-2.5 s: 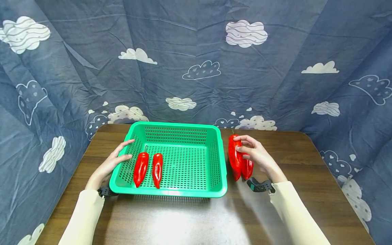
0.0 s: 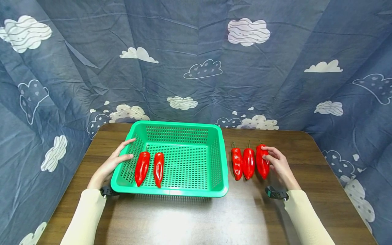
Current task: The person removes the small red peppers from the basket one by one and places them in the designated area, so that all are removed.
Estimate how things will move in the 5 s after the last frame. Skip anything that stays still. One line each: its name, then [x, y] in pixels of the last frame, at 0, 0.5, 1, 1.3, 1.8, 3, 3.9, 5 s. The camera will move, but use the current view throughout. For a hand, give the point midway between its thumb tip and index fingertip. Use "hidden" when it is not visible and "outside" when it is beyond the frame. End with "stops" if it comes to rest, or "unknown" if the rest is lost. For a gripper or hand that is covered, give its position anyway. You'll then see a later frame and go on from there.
right hand: [266, 151] [269, 153] [266, 154] [265, 154] [268, 153] [257, 144] [231, 139] [201, 141]

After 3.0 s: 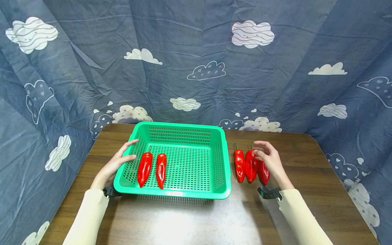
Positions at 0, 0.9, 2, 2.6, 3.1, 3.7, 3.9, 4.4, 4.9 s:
right hand: [260, 146] [234, 140] [204, 142] [194, 143] [187, 145] [180, 150] [177, 152] [173, 158] [169, 162]

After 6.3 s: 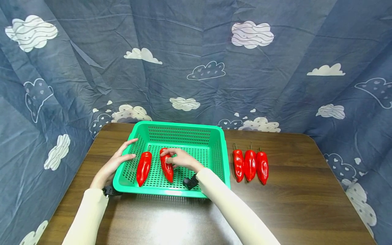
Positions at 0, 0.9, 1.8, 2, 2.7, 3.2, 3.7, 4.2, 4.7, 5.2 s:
red pepper: [167, 165] [176, 158] [187, 152] [192, 150] [206, 149] [216, 149] [225, 150] [235, 151] [242, 154] [249, 156]
right hand: [170, 159] [179, 151] [190, 144] [195, 143] [209, 141] [220, 141] [229, 142] [240, 142] [247, 145] [255, 147]

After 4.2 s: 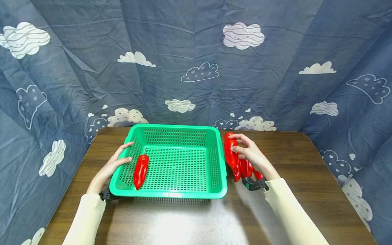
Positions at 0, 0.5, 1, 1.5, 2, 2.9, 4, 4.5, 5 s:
red pepper: [231, 151] [238, 154] [245, 156] [253, 157] [260, 159] [269, 161] [268, 165] stops
right hand: [236, 142] [243, 145] [250, 146] [258, 147] [264, 149] [275, 153] [271, 156] [271, 156] [276, 153]

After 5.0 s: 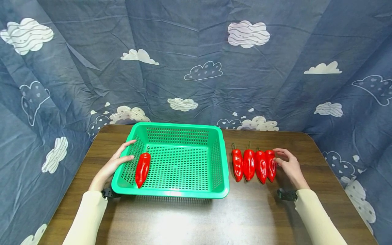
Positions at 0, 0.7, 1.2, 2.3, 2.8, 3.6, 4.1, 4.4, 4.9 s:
right hand: [279, 153] [269, 148] [257, 146] [219, 140] [203, 142] [189, 147] [181, 152] [177, 153] [168, 157]

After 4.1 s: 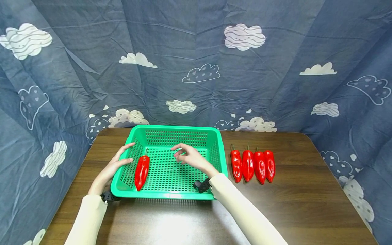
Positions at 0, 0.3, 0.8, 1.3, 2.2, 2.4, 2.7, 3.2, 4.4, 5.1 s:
red pepper: [142, 172] [142, 172] [142, 172] [142, 172] [142, 172] [142, 173] [143, 174] [143, 174] [153, 170] [160, 167]
right hand: [179, 154] [176, 155] [167, 159] [160, 165] [150, 169] [151, 169] [152, 169] [153, 170] [156, 167] [163, 164]

